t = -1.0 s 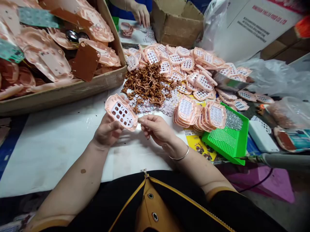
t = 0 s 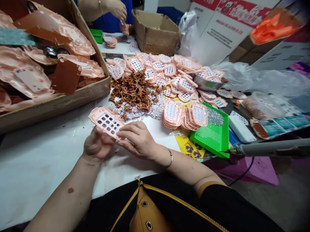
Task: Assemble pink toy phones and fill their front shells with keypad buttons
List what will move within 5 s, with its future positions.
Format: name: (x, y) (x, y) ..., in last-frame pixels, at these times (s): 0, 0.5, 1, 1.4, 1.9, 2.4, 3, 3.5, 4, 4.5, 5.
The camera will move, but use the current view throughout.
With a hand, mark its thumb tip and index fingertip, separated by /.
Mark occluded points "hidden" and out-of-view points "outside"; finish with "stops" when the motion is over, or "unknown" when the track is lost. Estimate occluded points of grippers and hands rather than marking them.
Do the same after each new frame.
pink toy phone front shell: (108, 123) (102, 122) (92, 121) (104, 125) (108, 125) (112, 129) (113, 132) (111, 132) (122, 124) (175, 111) (175, 111)
white keypad button sheet: hidden hidden hidden (138, 119) (132, 126) (128, 126) (116, 136) (112, 133) (123, 124) (176, 111) (176, 111)
left hand: (99, 126)/(107, 107) (84, 121)/(99, 105) (75, 118)/(90, 108) (90, 123)/(104, 109) (95, 126)/(107, 110) (100, 131)/(115, 113) (90, 132)/(119, 115) (93, 130)/(120, 113) (96, 127)/(126, 118) (107, 125)/(126, 116) (107, 123)/(125, 115)
right hand: (118, 144)/(117, 136) (133, 110)/(129, 105) (139, 125)/(138, 124) (143, 117)/(144, 115) (144, 133)/(135, 136) (133, 125)/(126, 124) (117, 138)/(117, 129) (116, 159)/(110, 133) (135, 143)/(123, 138) (172, 119)/(169, 115) (157, 118)/(161, 115)

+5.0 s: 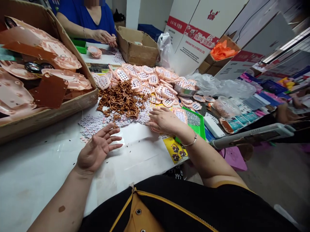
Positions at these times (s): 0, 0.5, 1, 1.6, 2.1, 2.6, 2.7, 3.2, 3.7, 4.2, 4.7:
pink toy phone front shell: hidden hidden hidden (139, 91) (109, 128) (106, 137) (105, 137) (107, 143) (70, 140) (73, 138) (96, 138)
pink toy phone front shell: hidden hidden hidden (145, 84) (124, 121) (122, 130) (124, 129) (128, 120) (131, 112) stops
left hand: (98, 134)/(114, 125) (99, 132)/(113, 123) (99, 132)/(113, 124) (99, 134)/(111, 125) (109, 131)/(113, 133) (105, 131)/(111, 134) (103, 129)/(107, 132) (108, 132)/(111, 136) (64, 149)/(72, 122) (44, 136)/(71, 122) (95, 153)/(99, 122)
right hand: (145, 125)/(149, 121) (164, 95)/(163, 82) (159, 97)/(157, 88) (145, 89)/(142, 75) (127, 127)/(119, 108) (128, 132)/(113, 118) (128, 131)/(114, 116) (114, 125)/(115, 117) (99, 134)/(103, 139) (115, 140)/(113, 141) (108, 137)/(116, 144)

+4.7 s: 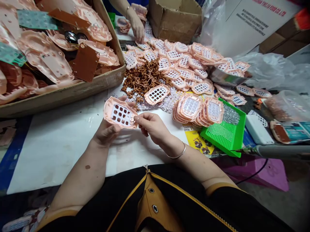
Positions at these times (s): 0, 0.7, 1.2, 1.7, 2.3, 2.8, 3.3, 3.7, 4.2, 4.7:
pink toy phone front shell: (121, 114) (118, 114) (117, 115) (118, 115) (111, 113) (85, 106) (102, 111) (108, 114) (124, 116) (117, 117)
white keypad button sheet: hidden hidden hidden hidden hidden hidden (141, 110) (132, 115) (126, 116) (111, 119)
left hand: (120, 127)/(124, 99) (114, 124)/(122, 99) (109, 124)/(117, 100) (108, 124)/(120, 98) (89, 115)/(112, 98) (55, 101)/(89, 93) (81, 103)/(104, 94) (93, 106)/(113, 97) (123, 120)/(134, 104) (104, 115)/(134, 104)
right hand: (132, 115)/(137, 123) (134, 130)/(129, 121) (134, 134)/(127, 122) (134, 137)/(130, 122) (149, 110)/(145, 104) (143, 109)/(142, 113) (149, 99)/(151, 103) (148, 103)/(149, 104) (133, 117)/(128, 114) (126, 138)/(122, 121)

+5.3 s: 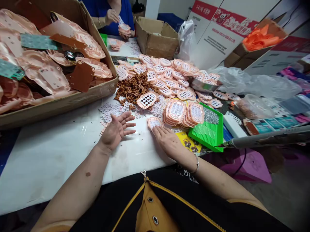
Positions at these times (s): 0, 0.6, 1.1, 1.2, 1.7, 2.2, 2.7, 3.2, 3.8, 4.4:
pink toy phone front shell: (147, 100) (142, 97) (100, 113) (91, 113) (81, 112) (79, 111) (112, 117) (110, 118) (119, 121) (123, 120)
left hand: (112, 112)/(132, 113) (126, 117)/(122, 108) (117, 118)/(97, 100) (104, 116)/(86, 101) (83, 113)/(76, 103) (74, 112)/(80, 103) (110, 119)/(114, 105) (106, 119)/(113, 103) (115, 122)/(123, 112) (123, 124)/(124, 111)
right hand: (155, 136)/(153, 130) (142, 104)/(143, 107) (124, 108)/(122, 109) (126, 115)/(126, 117) (127, 120)/(129, 123) (126, 115)/(125, 117) (125, 126)/(123, 127) (122, 136)/(119, 131) (127, 138)/(126, 137) (132, 129)/(128, 132)

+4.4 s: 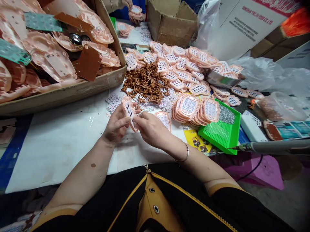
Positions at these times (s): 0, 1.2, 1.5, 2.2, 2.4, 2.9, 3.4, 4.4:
pink toy phone front shell: (130, 113) (131, 118) (130, 117) (124, 113) (125, 112) (125, 111) (123, 110) (122, 110)
left hand: (130, 117)/(131, 103) (126, 115)/(135, 108) (125, 115)/(134, 103) (119, 111)/(126, 98) (117, 110)/(125, 96) (119, 110)/(125, 97) (116, 109)/(119, 93) (116, 110)/(124, 96)
right hand: (138, 123)/(134, 126) (140, 126)/(133, 126) (141, 124)/(134, 122) (131, 141)/(129, 127) (131, 145)/(128, 128) (175, 85)/(177, 81) (177, 77)/(176, 74) (162, 91)/(158, 95)

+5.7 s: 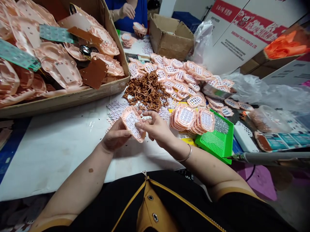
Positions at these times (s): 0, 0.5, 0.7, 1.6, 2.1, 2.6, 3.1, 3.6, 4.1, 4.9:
pink toy phone front shell: (133, 124) (131, 120) (156, 122) (161, 128) stops
white keypad button sheet: (133, 124) (132, 121) (156, 122) (161, 128) stops
pink toy phone front shell: hidden hidden hidden hidden hidden (124, 122) (92, 108) (104, 110) (103, 109) (122, 117)
left hand: (132, 132)/(137, 108) (130, 128)/(136, 110) (135, 126)/(145, 116) (130, 118)/(140, 110) (130, 118)/(137, 110) (132, 137)/(126, 109) (83, 103)/(94, 102) (96, 103)/(102, 103) (97, 104)/(100, 103) (114, 113)/(123, 105)
right hand: (136, 121)/(143, 116) (138, 146)/(129, 135) (158, 141)/(151, 131) (169, 90)/(170, 92) unknown

